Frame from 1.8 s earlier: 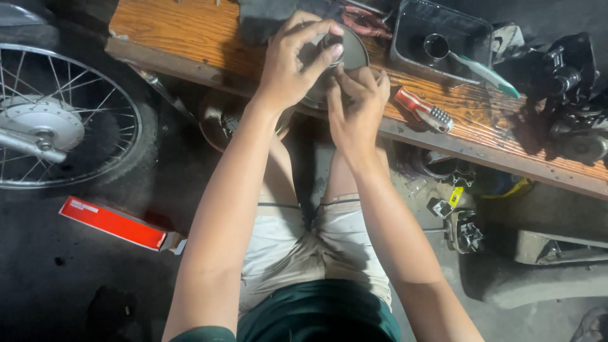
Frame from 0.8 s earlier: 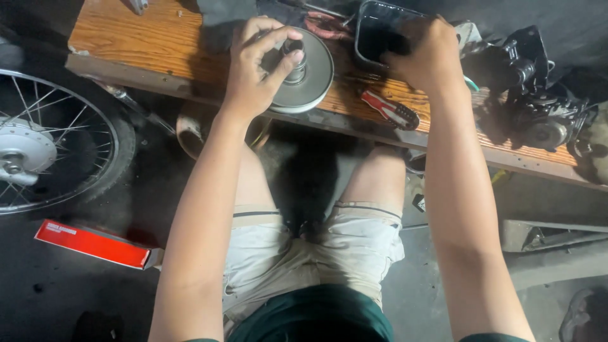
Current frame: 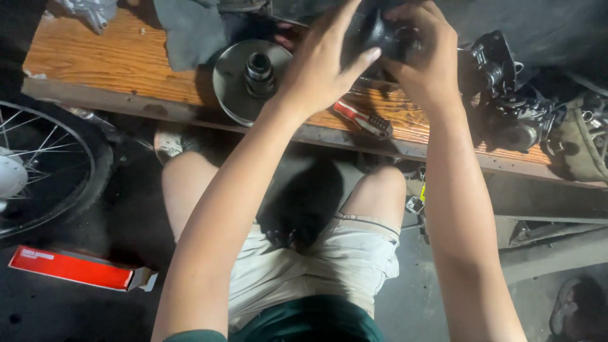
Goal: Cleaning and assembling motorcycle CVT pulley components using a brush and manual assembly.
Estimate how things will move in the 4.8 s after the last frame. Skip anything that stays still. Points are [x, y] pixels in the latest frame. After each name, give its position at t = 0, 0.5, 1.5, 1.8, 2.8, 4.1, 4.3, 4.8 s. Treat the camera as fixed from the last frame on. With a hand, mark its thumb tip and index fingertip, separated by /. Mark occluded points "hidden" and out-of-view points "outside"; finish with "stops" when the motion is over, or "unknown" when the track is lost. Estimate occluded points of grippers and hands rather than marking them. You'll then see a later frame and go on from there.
dark metal flanged sleeve: [378, 35] [369, 35] [362, 31] [366, 26] [363, 25] [365, 29] [361, 26] [365, 22]
green and white toothbrush: [402, 67] [397, 60] [388, 37] [392, 37] [397, 30] [399, 46] [406, 34] [406, 35]
left hand: [371, 56]/outside [364, 58]/[363, 15] [369, 57]/[359, 14] [375, 48]/[365, 3] [371, 50]/outside [371, 53]/[379, 2] [374, 48]/outside [375, 32]/outside
right hand: [386, 60]/[387, 19] [411, 70]/[405, 57] [406, 68]/[402, 58] [407, 67]/[403, 57] [408, 61]/[406, 53] [413, 67]/[417, 56] [415, 64]/[417, 53] [413, 65]/[417, 48]

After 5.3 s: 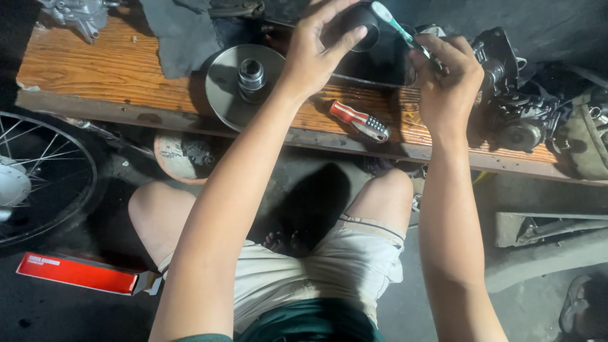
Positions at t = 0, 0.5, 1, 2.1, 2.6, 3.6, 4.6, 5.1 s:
dark metal flanged sleeve: [358, 28] [358, 32] [361, 33] [362, 27] [367, 39] [360, 25] [360, 31] [365, 34]
green and white toothbrush: [407, 36] [402, 30] [403, 31] [409, 41] [394, 30] [418, 29] [415, 47] [380, 49]
left hand: [365, 36]/[361, 2] [358, 37]/[358, 3] [365, 38]/[361, 4] [359, 39]/outside [366, 50]/[359, 3] [370, 51]/[364, 41] [363, 53]/[363, 7] [359, 61]/outside
right hand: [414, 57]/[416, 39] [415, 47]/[417, 29] [416, 50]/[417, 32] [426, 60]/[428, 44] [413, 49]/[413, 30] [432, 59]/[429, 47] [429, 67]/[428, 57] [397, 71]/[397, 54]

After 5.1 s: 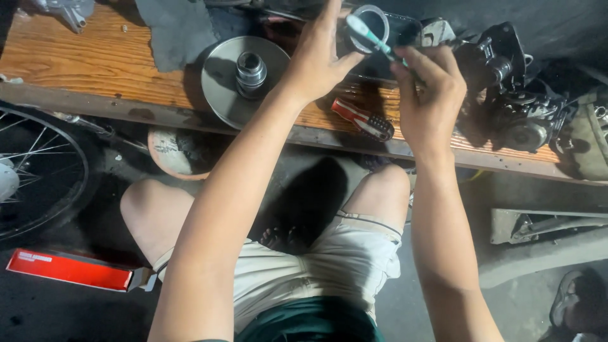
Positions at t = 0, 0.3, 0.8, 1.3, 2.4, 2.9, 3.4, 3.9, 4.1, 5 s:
dark metal flanged sleeve: [366, 28] [364, 30] [359, 37] [358, 38] [370, 47] [363, 33] [322, 40] [246, 100] [244, 109] [239, 111]
green and white toothbrush: [382, 46] [400, 58] [386, 59] [401, 50] [400, 66] stops
grey cloth rag: [176, 30] [176, 30] [176, 30] [176, 30] [176, 30] [182, 56] [191, 92] [203, 145] [223, 134] [199, 114]
left hand: [359, 57]/outside [366, 54]/outside [362, 58]/[373, 9] [359, 59]/[376, 12] outside unknown
right hand: [398, 68]/[398, 50] [417, 77]/[419, 61] [406, 73]/[401, 63] [422, 61]/[423, 51] [358, 73]/[369, 32] [350, 62]/[378, 2] [314, 74]/[336, 8] [229, 137]/[230, 66] [229, 158]/[226, 83] [229, 153]/[223, 85]

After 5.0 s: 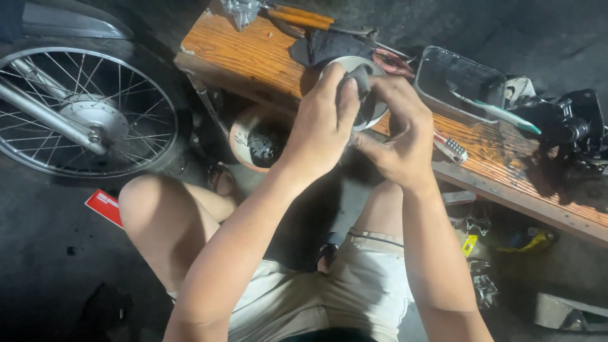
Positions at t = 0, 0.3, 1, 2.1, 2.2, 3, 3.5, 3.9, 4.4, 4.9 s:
dark metal flanged sleeve: [367, 106] [357, 113] [373, 66] [340, 69] [338, 69] [350, 71] [346, 81] [349, 83] [356, 100] [369, 101]
grey cloth rag: [353, 95] [341, 118] [363, 111] [361, 61] [362, 64] [391, 96] [369, 100] [365, 117] [376, 128] [368, 147]
left hand: [354, 91]/[354, 79] [336, 66]/[340, 70] [354, 66]/[372, 53] [325, 69]/[339, 69] [324, 70]/[337, 73] [331, 49]/[338, 58] [353, 87]/[330, 66] [366, 103]/[327, 72] [360, 125]/[330, 46] [368, 128]/[355, 63]
right hand: [346, 137]/[361, 83] [336, 138]/[355, 87] [335, 119]/[385, 36] [353, 68]/[377, 26] [357, 78]/[378, 32] [403, 111]/[399, 88] [361, 106]/[373, 96] [356, 112]/[351, 107] [364, 126]/[363, 114] [375, 127]/[377, 116]

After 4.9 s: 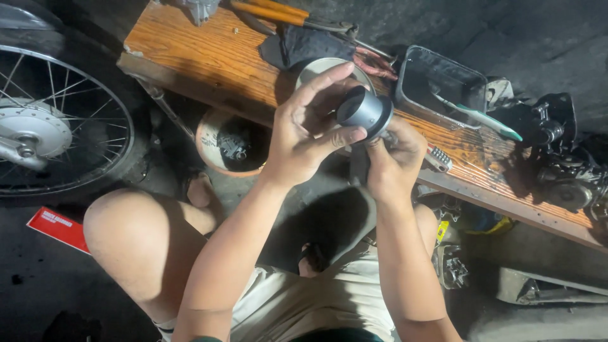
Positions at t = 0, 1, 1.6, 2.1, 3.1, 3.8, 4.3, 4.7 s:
dark metal flanged sleeve: [365, 113] [354, 111] [354, 112] [358, 102] [461, 84] [492, 84] [471, 96] [462, 105]
grey cloth rag: [361, 160] [386, 109] [404, 115] [388, 131] [458, 122] [491, 124] [474, 130] [469, 129]
left hand: [364, 142]/[348, 71] [354, 130]/[319, 124] [359, 136]/[317, 134] [362, 127]/[341, 115] [451, 113]/[462, 59] [487, 111]/[505, 61] [474, 106]/[487, 61] [475, 113]/[486, 74]
right hand: [366, 134]/[368, 124] [380, 119]/[401, 91] [419, 99]/[425, 95] [407, 131]/[419, 118] [477, 108]/[488, 87] [478, 119]/[504, 91] [455, 126]/[494, 89] [461, 127]/[489, 102]

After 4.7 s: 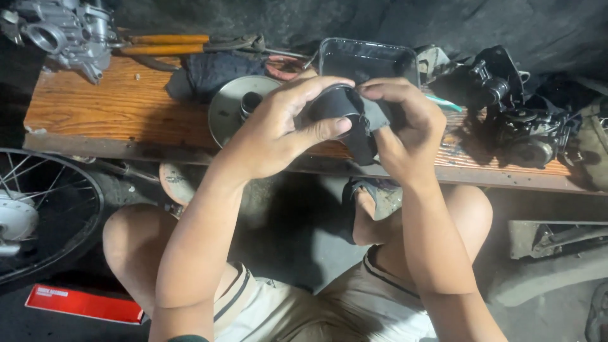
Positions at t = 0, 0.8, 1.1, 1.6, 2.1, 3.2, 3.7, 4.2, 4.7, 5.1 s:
dark metal flanged sleeve: [338, 110] [366, 89] [355, 94] [347, 114] [361, 94] [356, 103] [353, 108] [357, 96] [349, 88] [338, 90]
grey cloth rag: [369, 123] [394, 108] [387, 115] [383, 117] [395, 109] [389, 112] [368, 125] [351, 143] [368, 131] [353, 134]
left hand: [347, 116]/[352, 72] [359, 117]/[353, 63] [356, 116]/[354, 68] [355, 126]/[359, 87] [353, 119]/[349, 68] [355, 130]/[348, 54] [350, 124]/[361, 82] [354, 126]/[340, 80] [362, 133]/[326, 62] [353, 127]/[336, 58]
right hand: [363, 122]/[374, 93] [393, 104]/[409, 83] [384, 121]/[385, 91] [381, 127]/[376, 97] [398, 117]/[412, 84] [384, 121]/[385, 94] [365, 129]/[358, 105] [363, 116]/[377, 79] [368, 115]/[365, 81] [355, 114]/[344, 105]

